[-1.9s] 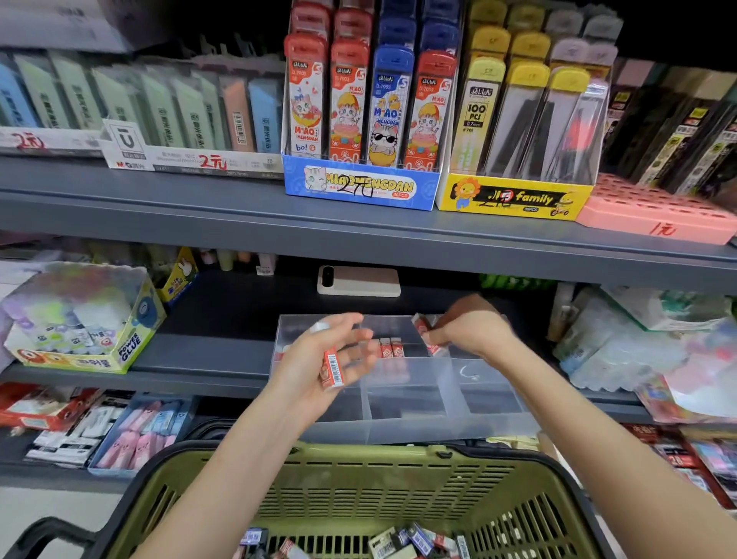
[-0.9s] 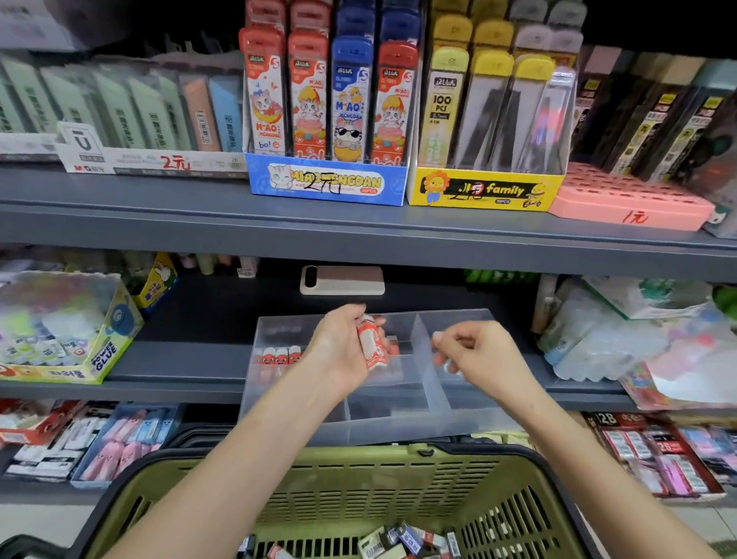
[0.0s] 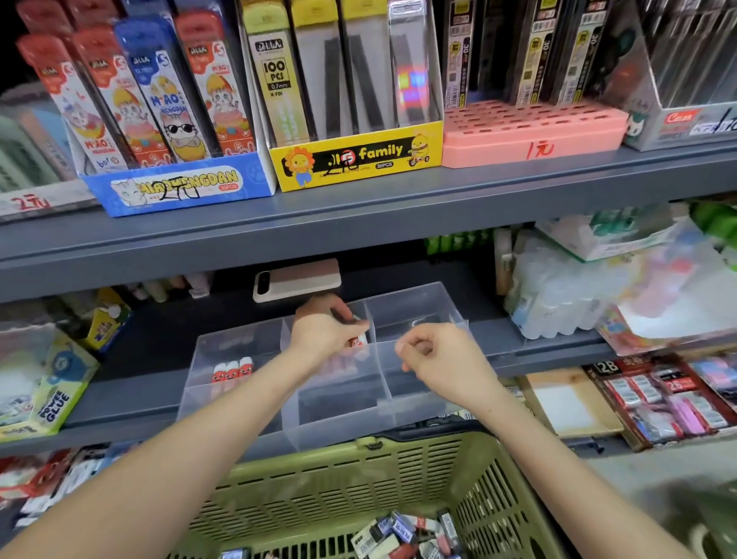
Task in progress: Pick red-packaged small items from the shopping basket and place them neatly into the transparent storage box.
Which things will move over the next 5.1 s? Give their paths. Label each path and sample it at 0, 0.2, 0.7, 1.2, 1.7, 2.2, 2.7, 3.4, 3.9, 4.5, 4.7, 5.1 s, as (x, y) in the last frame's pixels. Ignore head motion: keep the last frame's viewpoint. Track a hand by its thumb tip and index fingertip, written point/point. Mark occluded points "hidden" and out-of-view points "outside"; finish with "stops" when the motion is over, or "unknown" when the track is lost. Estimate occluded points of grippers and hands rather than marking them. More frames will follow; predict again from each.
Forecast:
left hand: (369, 323)/(354, 319) (374, 335)/(362, 326) (343, 320)/(349, 317) (297, 533)/(306, 525) outside outside/(363, 556) (341, 538)/(365, 555) outside outside (276, 552)/(291, 545) (253, 533)/(278, 523) outside/(318, 555)
right hand: (398, 341)/(396, 355) (400, 342)/(393, 350) (403, 342)/(403, 355) (425, 516)/(423, 515) (411, 552)/outside (420, 530)/(422, 537) outside/(341, 549) outside outside outside outside outside

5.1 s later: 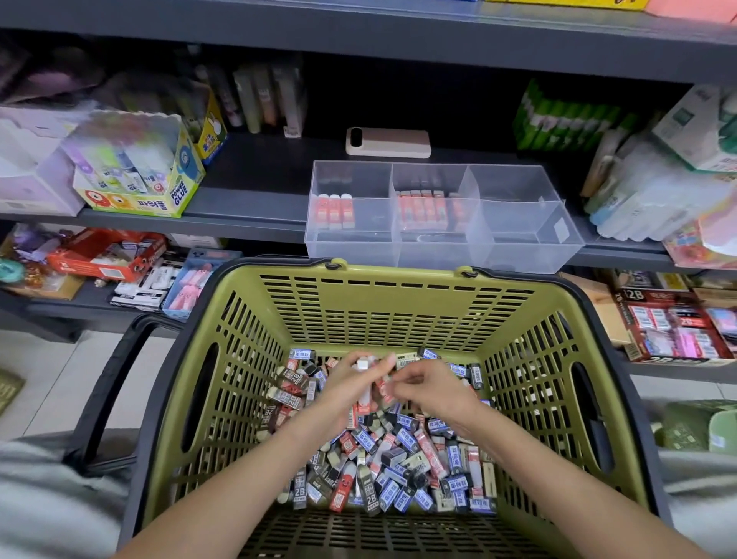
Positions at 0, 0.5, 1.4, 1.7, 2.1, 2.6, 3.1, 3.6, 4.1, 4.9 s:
bunch of red-and-white erasers: (364, 392) (356, 404) (343, 406) (347, 353) (366, 285) (357, 195) (359, 201) (356, 204) (356, 199) (347, 195)
red-sleeved eraser: hidden hidden hidden (443, 314) (445, 268) (469, 172) (454, 189) (450, 193) (450, 204) hidden
red-sleeved eraser: hidden hidden (381, 434) (401, 314) (394, 238) (386, 159) (387, 170) (384, 172) (383, 169) (378, 154)
left hand: (396, 358)/(385, 356) (387, 390)/(383, 376) (383, 392)/(373, 380) (379, 316)/(383, 309) (396, 238)/(404, 228) (387, 152)/(390, 151) (388, 159)/(392, 161) (382, 160)/(388, 162) (381, 156)/(387, 161) (380, 146)/(387, 155)
right hand: (383, 389)/(383, 392) (411, 437)/(417, 435) (396, 421)/(387, 411) (426, 321)/(415, 316) (419, 257)/(405, 255) (460, 153)/(462, 144) (447, 172)/(457, 165) (438, 178)/(453, 172) (440, 183)/(438, 183) (377, 167)/(374, 165)

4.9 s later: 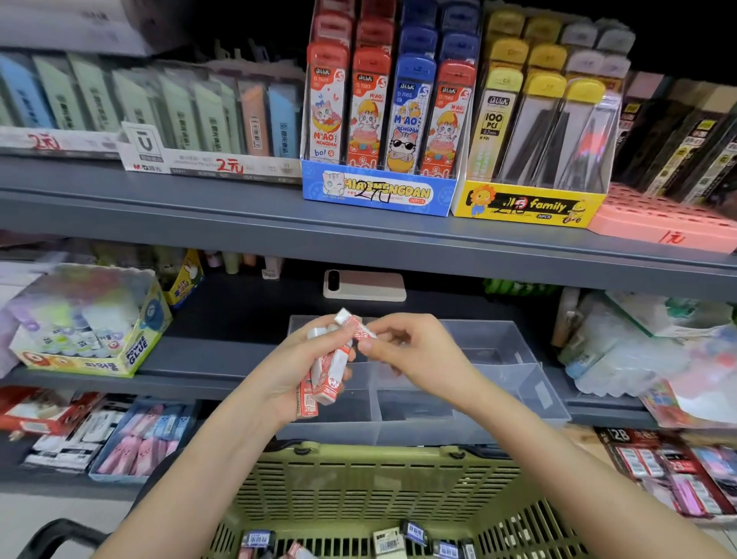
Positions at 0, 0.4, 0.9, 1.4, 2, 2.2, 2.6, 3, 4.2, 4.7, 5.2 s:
bunch of red-and-white erasers: (324, 373) (292, 376) (299, 372) (320, 370) (315, 375) (320, 368) (325, 379) (317, 365) (272, 341) (259, 372) (265, 367)
red-sleeved eraser: (357, 328) (385, 338) (377, 349) (376, 349) (375, 349) (375, 349) (375, 349) (375, 349) hidden hidden hidden
red-sleeved eraser: hidden hidden hidden (361, 356) (386, 349) (387, 350) (386, 349) (386, 349) hidden hidden hidden
red-sleeved eraser: hidden hidden hidden hidden hidden hidden (330, 350) (407, 349) hidden hidden hidden
red eraser with rounded white tip: hidden hidden hidden hidden hidden hidden hidden hidden (359, 338) (337, 348) (330, 356)
left hand: (359, 328)/(365, 327) (315, 329)/(323, 320) (319, 321)/(321, 315) (340, 315)/(340, 315) (319, 300)/(335, 321) (303, 295)/(335, 317) (300, 294)/(334, 318) (294, 300)/(322, 321) (266, 308)/(273, 299) (256, 339)/(272, 333) (257, 325)/(285, 327)
right hand: (356, 343)/(352, 340) (380, 333)/(412, 348) (387, 340)/(397, 355) (357, 356)/(358, 364) (386, 352)/(400, 353) (388, 327)/(401, 347) (336, 356)/(344, 375) (409, 341)/(430, 349) (358, 345)/(371, 357) (331, 340)/(358, 333) (320, 320)/(329, 343)

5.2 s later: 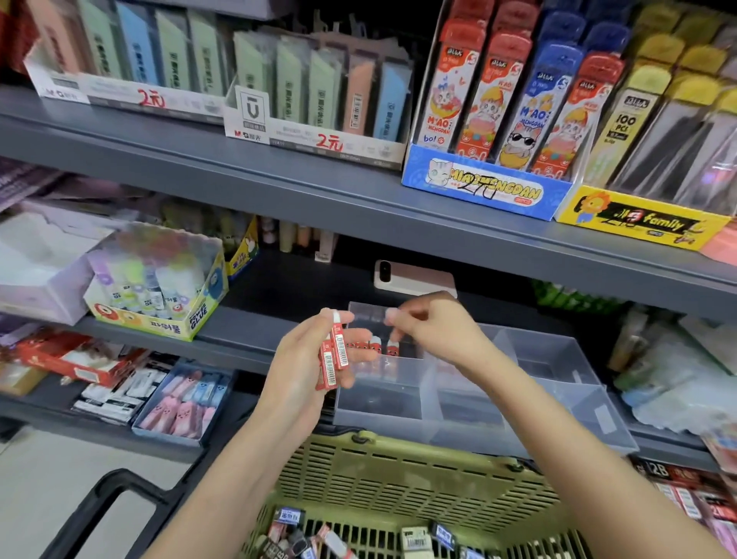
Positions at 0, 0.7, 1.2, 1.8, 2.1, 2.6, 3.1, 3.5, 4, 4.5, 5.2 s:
red eraser with rounded white tip: hidden (412, 338) (411, 352) stops
red eraser with rounded white tip: hidden hidden (347, 337) (418, 321) (404, 338) (408, 341) (401, 344) (403, 352) stops
bunch of red-and-white erasers: hidden hidden hidden hidden hidden hidden hidden hidden hidden (341, 552) (333, 507)
left hand: (330, 308)/(355, 313) (346, 319)/(362, 314) (352, 320)/(360, 313) (395, 328)/(394, 331) (404, 358)/(403, 362) (397, 343)/(376, 369) (403, 351)/(386, 371) (402, 352)/(380, 370) (365, 399)/(364, 393) outside/(346, 538) (323, 504)/(326, 511)
right hand: (385, 311)/(391, 335) (403, 319)/(409, 314) (408, 318)/(413, 331) (410, 319)/(417, 298) (399, 328)/(401, 316) (405, 329)/(404, 322) (397, 332)/(400, 323) (402, 329)/(399, 334) (454, 497)/(450, 500) outside/(349, 553) outside

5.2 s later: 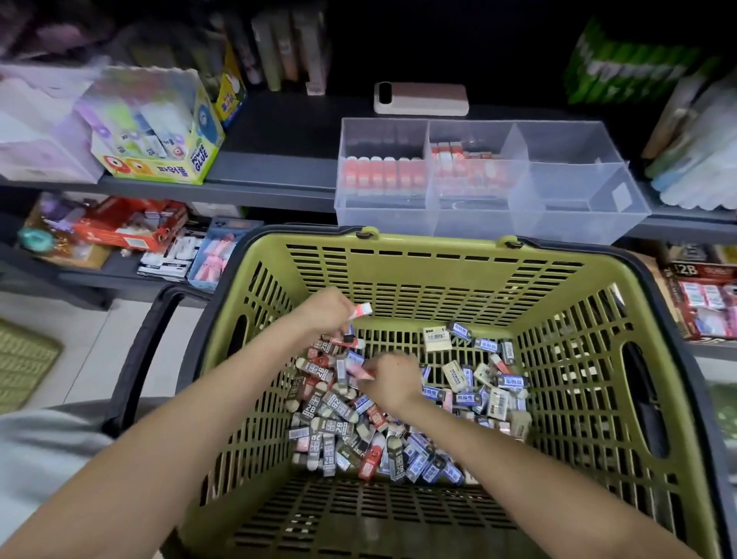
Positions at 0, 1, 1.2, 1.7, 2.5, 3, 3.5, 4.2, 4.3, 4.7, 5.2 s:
bunch of red-and-white erasers: (358, 311) (256, 249) (254, 245) (260, 249) (317, 299) (275, 273) (264, 274) (299, 286) (297, 285) (245, 256) (249, 255)
left hand: (348, 309)/(354, 316) (269, 230)/(268, 240) (265, 226)/(264, 236) (270, 227)/(272, 236) (344, 268)/(346, 296) (304, 259)/(300, 264) (300, 264)/(295, 256) (337, 267)/(335, 271) (331, 271)/(322, 271) (276, 240)/(278, 231) (279, 239)/(281, 231)
right hand: (354, 374)/(362, 379) (322, 390)/(327, 382) (382, 425)/(375, 410) (350, 419)/(342, 414) (313, 335)/(323, 294) (327, 352)/(331, 350) (339, 366)/(337, 363) (334, 280)/(324, 263) (356, 283)/(345, 279) (339, 343)/(349, 336) (296, 391)/(306, 372)

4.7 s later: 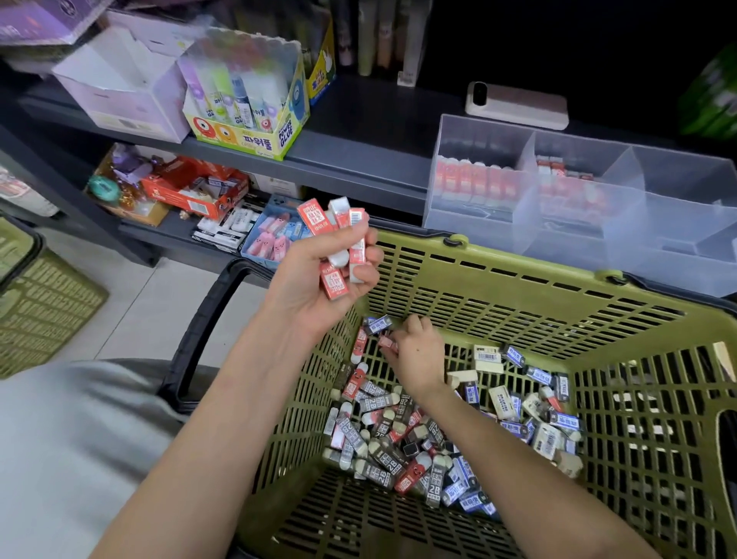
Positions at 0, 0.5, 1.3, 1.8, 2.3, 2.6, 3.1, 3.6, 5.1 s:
bunch of red-and-white erasers: (336, 244) (340, 244) (381, 286) (469, 261) (397, 150) (393, 157) (392, 156) (393, 158) (390, 151)
red eraser with rounded white tip: hidden hidden (440, 319) (551, 237) (487, 132) (450, 158) (438, 164) (437, 169) hidden
left hand: (372, 233)/(373, 225) (376, 234)/(377, 225) (433, 284)/(410, 282) (507, 250)/(511, 245) (417, 129)/(417, 119) (414, 136)/(405, 135) (412, 131)/(397, 133) (412, 133)/(400, 133) (416, 118)/(426, 130)
right hand: (383, 344)/(394, 340) (335, 385)/(346, 367) (410, 338)/(422, 318) (530, 241)/(507, 234) (474, 139)/(480, 145) (448, 163)/(450, 144) (446, 159)/(442, 144) (442, 165)/(436, 147) (446, 92)/(445, 109)

